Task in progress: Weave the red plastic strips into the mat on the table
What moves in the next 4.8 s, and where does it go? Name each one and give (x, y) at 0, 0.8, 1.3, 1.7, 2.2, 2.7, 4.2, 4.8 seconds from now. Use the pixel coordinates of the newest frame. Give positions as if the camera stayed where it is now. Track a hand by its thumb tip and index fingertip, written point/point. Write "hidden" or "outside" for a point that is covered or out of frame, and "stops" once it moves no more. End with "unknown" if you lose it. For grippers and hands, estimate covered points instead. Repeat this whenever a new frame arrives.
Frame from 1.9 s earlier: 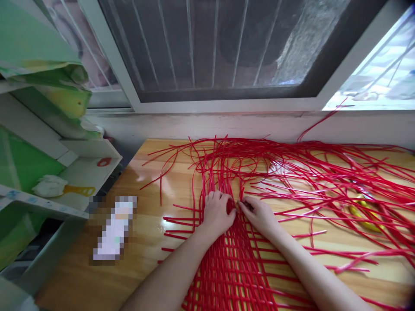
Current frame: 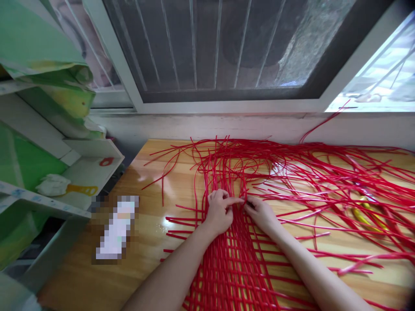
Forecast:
red plastic strip: (244, 201) (232, 198) (237, 201) (237, 201) (237, 202) (240, 201) (233, 200) (236, 199)
left hand: (230, 208)/(244, 200) (226, 197)/(225, 188) (234, 209)/(233, 195) (232, 205)/(229, 198) (234, 202)/(232, 201) (234, 205)/(238, 200) (231, 201)/(227, 195) (229, 205)/(236, 198)
right hand: (244, 204)/(241, 206) (239, 209)/(234, 198) (240, 203)/(239, 203) (240, 202)/(240, 202) (239, 201)/(238, 201) (240, 205)/(240, 207) (234, 200)/(239, 209) (237, 202)/(233, 204)

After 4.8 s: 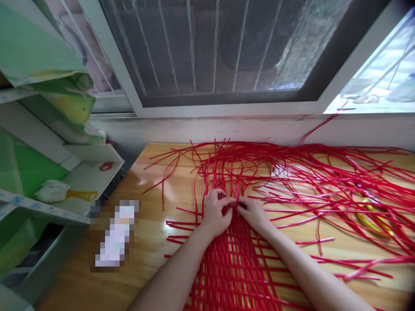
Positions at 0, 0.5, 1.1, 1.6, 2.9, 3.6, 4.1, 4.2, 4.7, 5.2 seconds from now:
red plastic strip: (237, 202) (232, 201) (229, 200) (229, 203) (229, 205) (226, 200) (225, 201) (226, 201) (229, 201) (224, 202)
left hand: (231, 209)/(237, 201) (222, 199)/(220, 188) (214, 195)/(219, 191) (228, 205)/(224, 199) (224, 203)/(225, 196) (212, 191)/(220, 191) (225, 201)/(221, 198) (223, 202)/(221, 200) (224, 203)/(229, 201) (213, 195)/(207, 183)
right hand: (238, 206)/(234, 208) (237, 202)/(237, 195) (232, 203)/(231, 203) (231, 203)/(231, 205) (231, 207)/(231, 210) (229, 201)/(227, 204) (229, 201)/(227, 204) (228, 200)/(227, 202) (230, 205)/(232, 210) (232, 208)/(228, 204)

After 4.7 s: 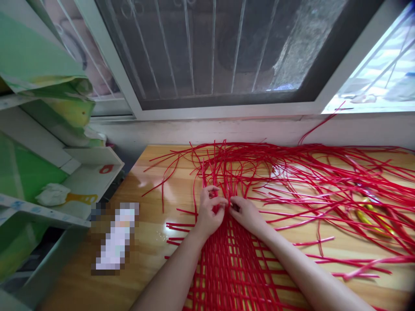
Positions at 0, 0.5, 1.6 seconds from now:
left hand: (223, 205)/(229, 203) (212, 196)/(206, 184) (129, 254)/(93, 248)

